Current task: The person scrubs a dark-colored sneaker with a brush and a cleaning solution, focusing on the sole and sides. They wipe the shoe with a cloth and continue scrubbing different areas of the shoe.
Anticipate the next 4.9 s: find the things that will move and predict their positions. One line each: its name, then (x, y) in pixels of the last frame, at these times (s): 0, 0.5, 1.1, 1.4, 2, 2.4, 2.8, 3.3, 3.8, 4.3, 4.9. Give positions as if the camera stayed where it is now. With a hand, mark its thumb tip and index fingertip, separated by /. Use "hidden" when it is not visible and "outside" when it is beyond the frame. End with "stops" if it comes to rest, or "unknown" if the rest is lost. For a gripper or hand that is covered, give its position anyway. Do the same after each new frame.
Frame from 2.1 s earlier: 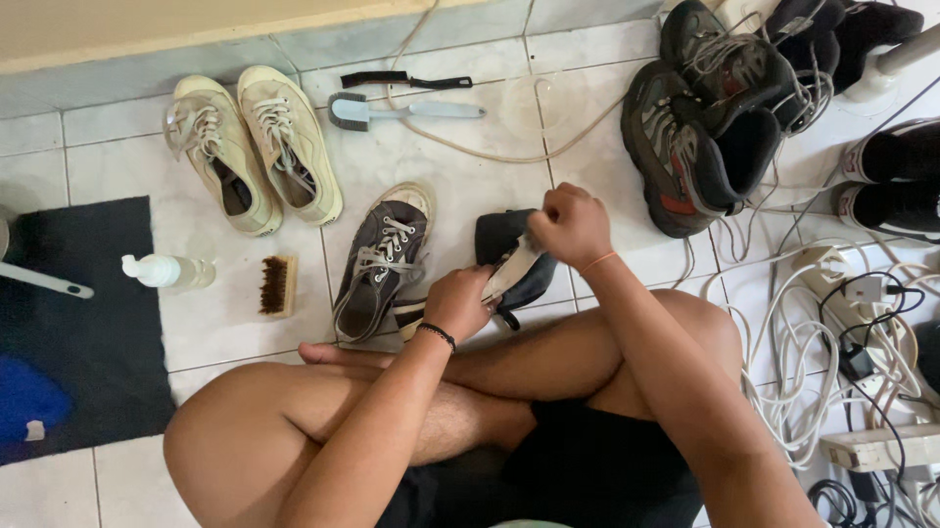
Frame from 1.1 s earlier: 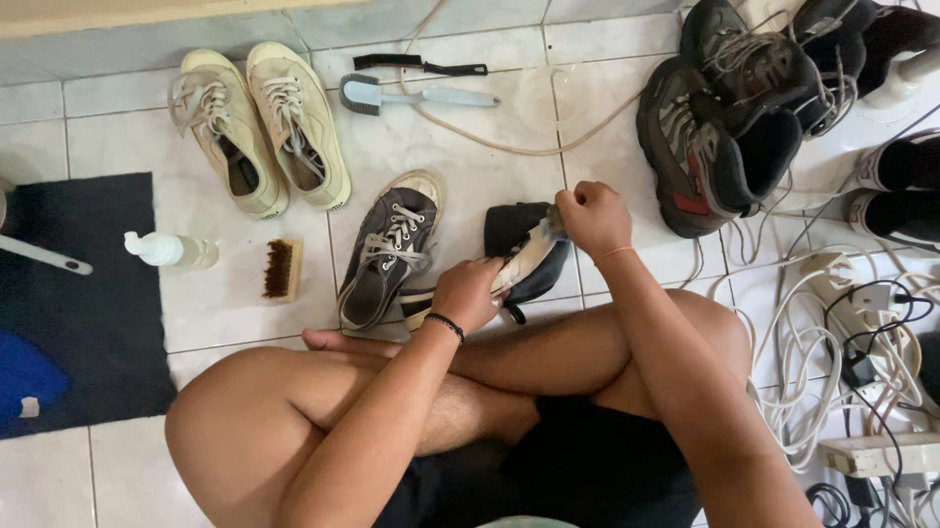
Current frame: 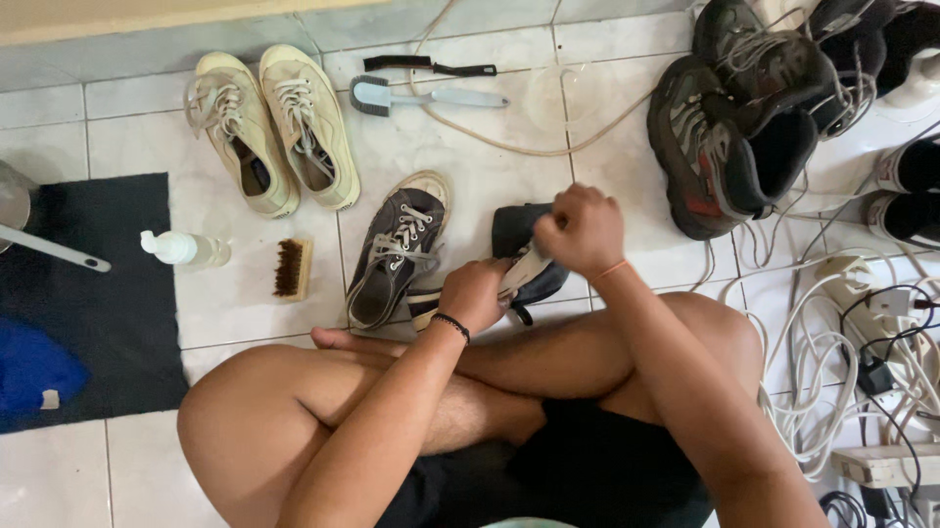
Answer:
dark canvas sneaker with white sole: (495, 279) (496, 279) (494, 282) (495, 279) (497, 276) (495, 279) (486, 283) (494, 279) (499, 279) (525, 260) (527, 260)
wooden brush with blue bristles: (546, 239) (551, 235) (530, 259) (557, 232) (566, 223) (553, 238) (515, 286) (544, 250) (558, 229) (639, 224) (649, 223)
left hand: (506, 295)/(510, 269) (506, 297)/(508, 271) (506, 296)/(507, 272) (500, 299)/(505, 273) (504, 298)/(507, 271) (506, 298)/(507, 272) (502, 290)/(505, 276) (507, 295)/(509, 273) (507, 297)/(509, 274) (526, 283)/(535, 250) (524, 289)/(526, 257)
right hand: (543, 222)/(562, 226) (550, 218)/(567, 225) (520, 255)/(539, 253) (559, 215)/(577, 219) (566, 202)/(585, 208) (547, 222)/(564, 226) (497, 294)/(510, 279) (528, 248)/(547, 245) (554, 210)/(566, 218) (701, 145)/(638, 190) (686, 196)/(667, 204)

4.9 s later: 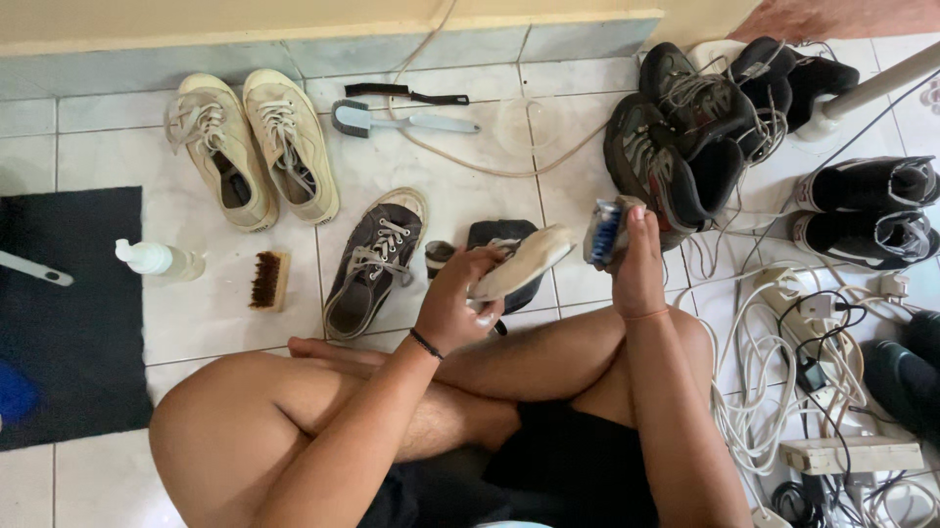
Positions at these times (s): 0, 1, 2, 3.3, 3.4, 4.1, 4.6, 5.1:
dark canvas sneaker with white sole: (502, 265) (490, 279) (491, 286) (483, 282) (484, 281) (486, 285) (479, 281) (477, 278)
wooden brush with blue bristles: (609, 233) (591, 316) (580, 271) (549, 296) (570, 276) (568, 271) (552, 284) (540, 285)
left hand: (500, 293)/(501, 262) (526, 302)/(516, 269) (528, 315)/(528, 288) (528, 309)/(526, 281) (527, 312)/(524, 282) (523, 312)/(522, 279) (527, 304)/(514, 279) (518, 296)/(511, 267)
right hand: (640, 208)/(624, 216) (615, 281)/(608, 294) (581, 241)/(603, 262) (540, 272)/(563, 288) (567, 248)/(590, 270) (569, 243)/(590, 268) (543, 259)/(568, 276) (535, 261)/(560, 278)

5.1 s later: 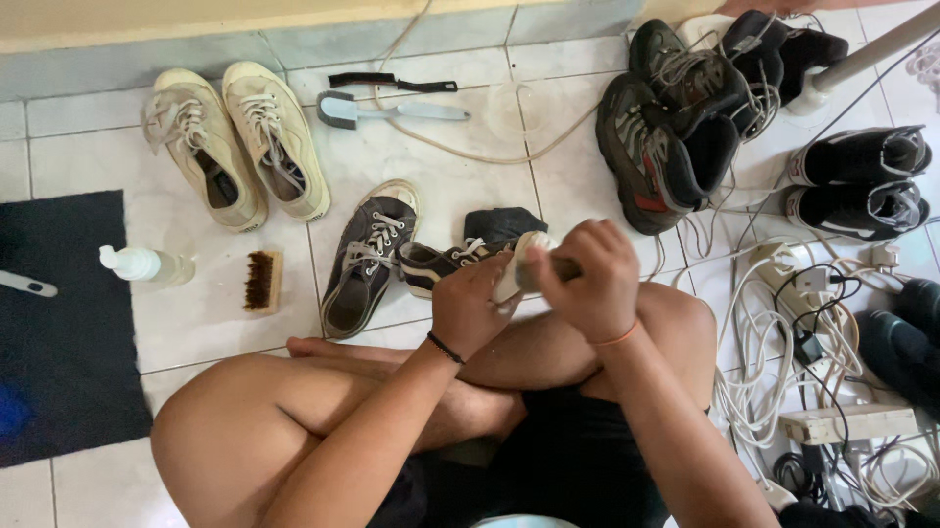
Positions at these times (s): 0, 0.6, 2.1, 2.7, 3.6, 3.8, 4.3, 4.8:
wooden brush with blue bristles: (542, 271) (544, 282) (542, 281) (508, 299) (562, 247) (506, 298) (540, 272) (539, 261)
right hand: (535, 247)/(561, 263) (536, 261)/(566, 272) (541, 252)/(564, 270) (501, 279)/(521, 289) (581, 218)/(602, 237) (505, 279)/(531, 291) (545, 247)/(567, 257) (548, 234)/(571, 248)

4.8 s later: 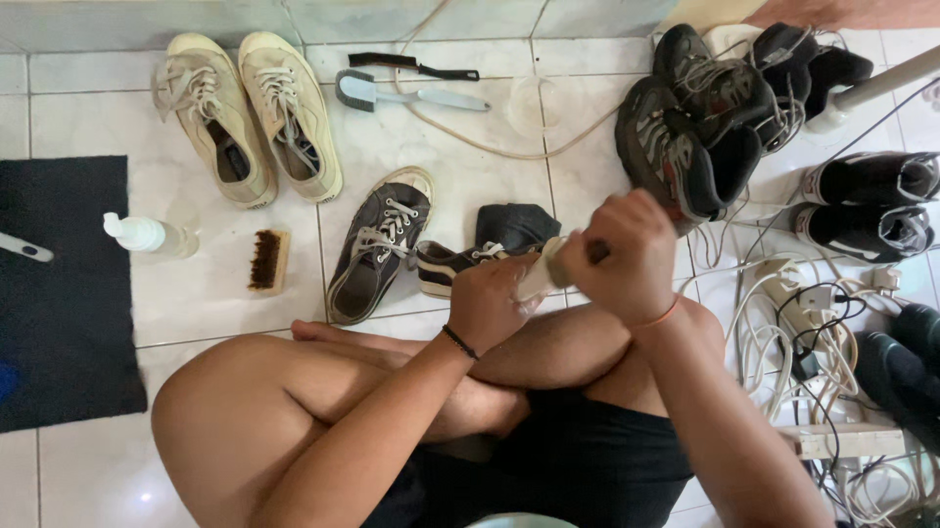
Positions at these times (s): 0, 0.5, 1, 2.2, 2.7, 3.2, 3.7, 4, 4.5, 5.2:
dark canvas sneaker with white sole: (492, 268) (496, 247) (454, 216) (441, 236) (444, 251) (441, 263) (446, 271) (448, 275) (465, 269) (475, 270)
wooden brush with blue bristles: (576, 260) (638, 207) (580, 242) hidden (595, 242) stops
dark gray cloth with yellow underside: (515, 229) (515, 229) (515, 229) (599, 254) (599, 287) (475, 249) (500, 283) (523, 275) (524, 248) (513, 253)
left hand: (542, 288)/(534, 259) (530, 255)/(506, 227) (467, 226)/(434, 196) (443, 232)/(442, 172) (460, 242)/(436, 194) (478, 257)/(468, 205) (475, 263)/(462, 229) (470, 275)/(450, 239) (488, 278)/(453, 250) (494, 276)/(456, 247)
right hand: (575, 233)/(597, 249) (683, 153)/(649, 185) (575, 221)/(589, 224) (621, 225)/(585, 230) (598, 249)/(576, 244) (452, 277)/(434, 239) (484, 282)/(472, 262) (507, 273)/(498, 251) (508, 266)/(519, 246) (501, 251)/(500, 246)

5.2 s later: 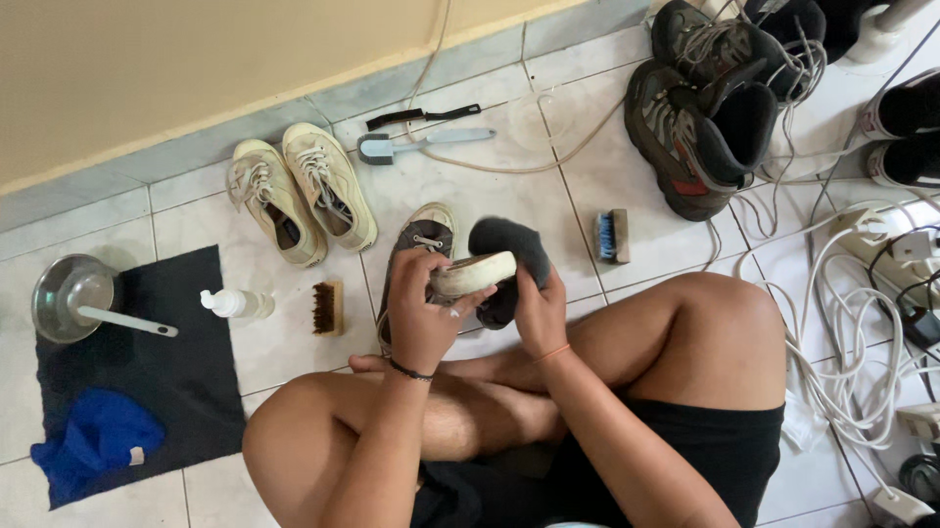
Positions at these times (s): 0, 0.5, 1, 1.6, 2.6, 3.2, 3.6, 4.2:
dark canvas sneaker with white sole: (470, 282) (476, 297) (467, 273) (454, 285) (476, 303) (499, 246) (502, 251) (490, 253)
dark gray cloth with yellow underside: (510, 260) (470, 281) (604, 234) (473, 270) (548, 255) stops
left hand: (490, 284)/(448, 264) (467, 284)/(447, 270) (464, 273)/(421, 256) (457, 265)/(426, 259) (430, 299)/(404, 242) (498, 255)/(467, 226) (507, 258)/(484, 232) (500, 268)/(479, 234)
right hand: (513, 260)/(512, 255) (448, 334)/(431, 299) (615, 231)/(623, 219) (491, 293)/(475, 261) (541, 342)/(480, 266) (486, 293)/(519, 242) (476, 303)/(520, 236) (608, 185)/(643, 175)

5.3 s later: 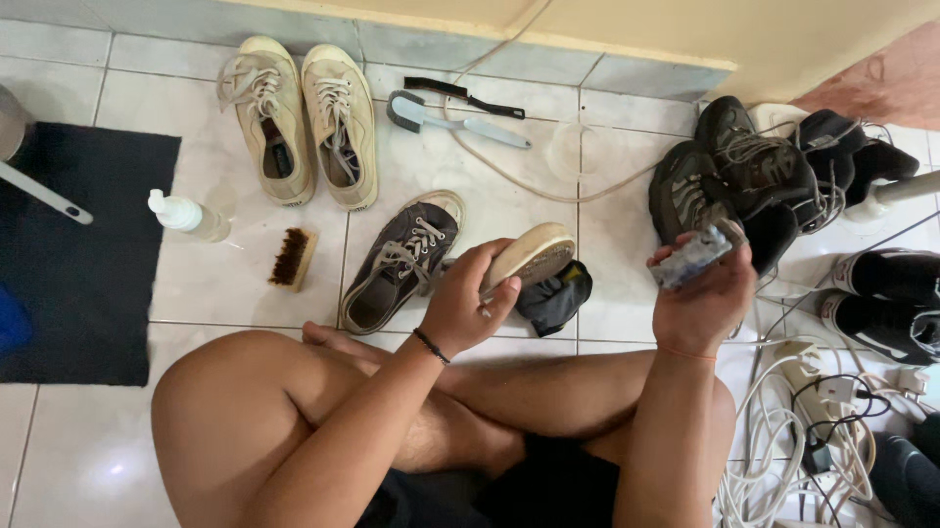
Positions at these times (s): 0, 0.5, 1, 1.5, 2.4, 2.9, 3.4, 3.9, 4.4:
dark canvas sneaker with white sole: (511, 268) (508, 303) (503, 311) stops
wooden brush with blue bristles: (696, 255) (599, 258) (574, 280) (570, 285) (591, 274) (572, 284) (554, 306) (589, 276) (586, 276)
left hand: (516, 279)/(514, 242) (544, 311)/(545, 275) (550, 310)/(547, 283) (551, 320)/(546, 291) (548, 324)/(544, 298) (549, 316)/(542, 292) (538, 320)/(542, 289) (545, 316)/(538, 288) (555, 327)/(549, 299)
right hand: (747, 248)/(723, 230) (608, 235)/(603, 246) (573, 259)/(576, 271) (569, 260)/(574, 273) (600, 250)/(603, 264) (579, 261)/(585, 275) (552, 275)/(561, 291) (598, 251)/(601, 265) (597, 249)/(597, 266)

